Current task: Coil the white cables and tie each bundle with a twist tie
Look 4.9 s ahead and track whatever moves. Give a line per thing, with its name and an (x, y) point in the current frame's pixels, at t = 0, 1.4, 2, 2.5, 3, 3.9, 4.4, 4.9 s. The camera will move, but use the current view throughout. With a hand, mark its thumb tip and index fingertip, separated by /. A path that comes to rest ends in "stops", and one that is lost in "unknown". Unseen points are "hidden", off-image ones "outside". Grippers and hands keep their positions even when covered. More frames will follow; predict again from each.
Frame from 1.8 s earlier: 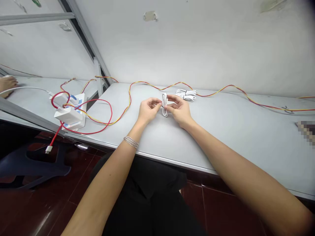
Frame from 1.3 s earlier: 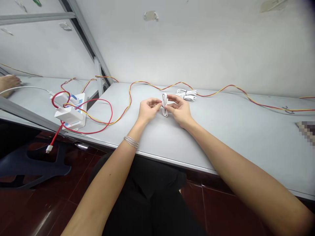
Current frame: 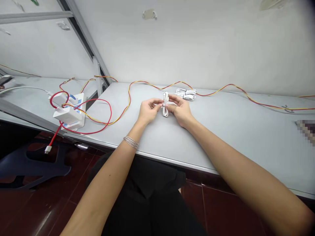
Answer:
left hand: (163, 105)/(164, 103) (163, 105)/(164, 103) (163, 105)/(162, 106) (162, 104)/(161, 106) (160, 102)/(161, 105) (161, 100)/(160, 102) (159, 101)/(160, 102) (159, 100)/(157, 102)
right hand: (163, 106)/(166, 97) (165, 105)/(164, 98) (165, 105)/(166, 96) (164, 106)/(166, 96) (163, 108)/(162, 104) (157, 105)/(163, 107) (162, 107)/(161, 101) (159, 105)/(164, 100)

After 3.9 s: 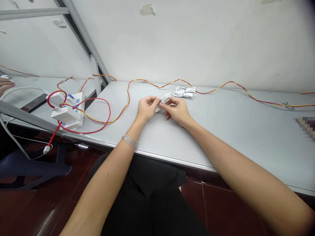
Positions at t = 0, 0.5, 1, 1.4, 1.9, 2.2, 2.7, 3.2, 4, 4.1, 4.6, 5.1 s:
white USB cable: (163, 102) (162, 101) (162, 101) (163, 102) (166, 100) (169, 95) (166, 98) (165, 97) (158, 99) (158, 99) (157, 99) (163, 101)
black twist tie: (161, 102) (160, 100) (160, 101) (160, 101) (155, 99) (154, 101) (151, 101) (148, 97) hidden hidden hidden (149, 96)
left hand: (161, 98)/(160, 101) (158, 99)/(159, 101) (159, 98)/(156, 100) (157, 99)/(156, 101) (148, 96)/(148, 98) (147, 98)/(148, 100) (146, 98)/(146, 102) (145, 95)/(144, 99) (159, 101)/(159, 100) (159, 101)/(159, 100) (160, 102)/(160, 100) (163, 104)/(165, 104)
right hand: (156, 103)/(162, 106) (161, 105)/(160, 99) (158, 104)/(163, 98) (161, 105)/(164, 101) (168, 101)/(169, 99) (168, 101)/(171, 96) (169, 99)/(170, 95) (166, 98)/(168, 92) (161, 105)/(163, 90) (161, 104)/(164, 92) (160, 104)/(160, 98) (163, 103)/(162, 99)

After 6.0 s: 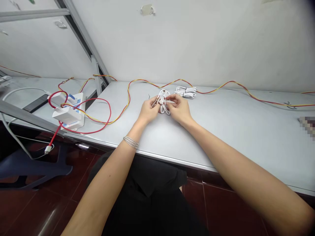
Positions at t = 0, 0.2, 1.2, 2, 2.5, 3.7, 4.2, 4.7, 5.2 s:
left hand: (161, 105)/(166, 100) (161, 102)/(165, 102) (162, 104)/(162, 99) (163, 104)/(158, 100) (159, 98)/(160, 101) (159, 104)/(158, 104) (151, 97)/(152, 100) (156, 95)/(155, 97) (160, 95)/(156, 97)

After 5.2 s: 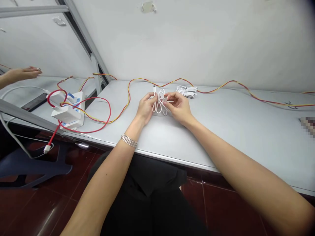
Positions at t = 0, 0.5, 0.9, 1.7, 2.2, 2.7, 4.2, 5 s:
left hand: (160, 95)/(157, 96) (163, 99)/(156, 95) (166, 102)/(157, 92) (165, 99)/(157, 95) (163, 98)/(156, 95) (163, 98)/(155, 95) (160, 94)/(155, 94) (161, 101)/(158, 98)
right hand: (160, 102)/(168, 101) (161, 104)/(169, 99) (161, 104)/(166, 95) (161, 108)/(162, 103) (166, 93)/(172, 107) (163, 96)/(162, 106) (162, 109)/(160, 102) (161, 108)/(169, 99)

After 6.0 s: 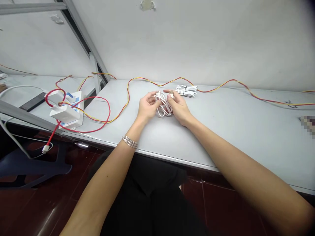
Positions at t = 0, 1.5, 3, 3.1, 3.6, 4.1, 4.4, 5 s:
left hand: (165, 100)/(161, 93) (161, 94)/(163, 96) (172, 101)/(168, 101) (170, 101)/(168, 100) (171, 101)/(170, 100) (169, 103)/(170, 101) (174, 107)/(172, 100) (174, 105)/(169, 106)
right hand: (163, 94)/(163, 92) (161, 99)/(165, 96) (162, 113)/(161, 90) (162, 112)/(161, 93) (162, 110)/(160, 111) stops

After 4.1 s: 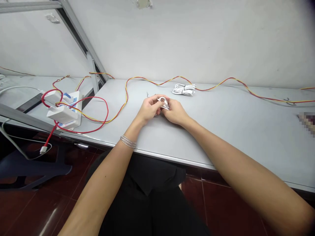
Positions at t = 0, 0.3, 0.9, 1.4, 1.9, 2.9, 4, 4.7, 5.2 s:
white USB cable: (163, 103) (165, 101) (163, 103) (162, 103) (162, 106) (161, 102) (160, 111) (162, 101) (149, 96)
left hand: (168, 102)/(169, 100) (172, 106)/(171, 99) (172, 104)/(167, 105) (167, 98)/(161, 99) (171, 99)/(166, 105) (165, 100)/(159, 103) (167, 114)/(161, 113) (162, 105)/(158, 105) (147, 99)/(146, 99)
right hand: (162, 109)/(157, 109) (161, 108)/(160, 111) (161, 109)/(157, 109) (162, 108)/(163, 112) (164, 112)/(167, 111) (163, 104)/(165, 101) (161, 112)/(166, 114) (165, 104)/(166, 101) (161, 107)/(155, 98)

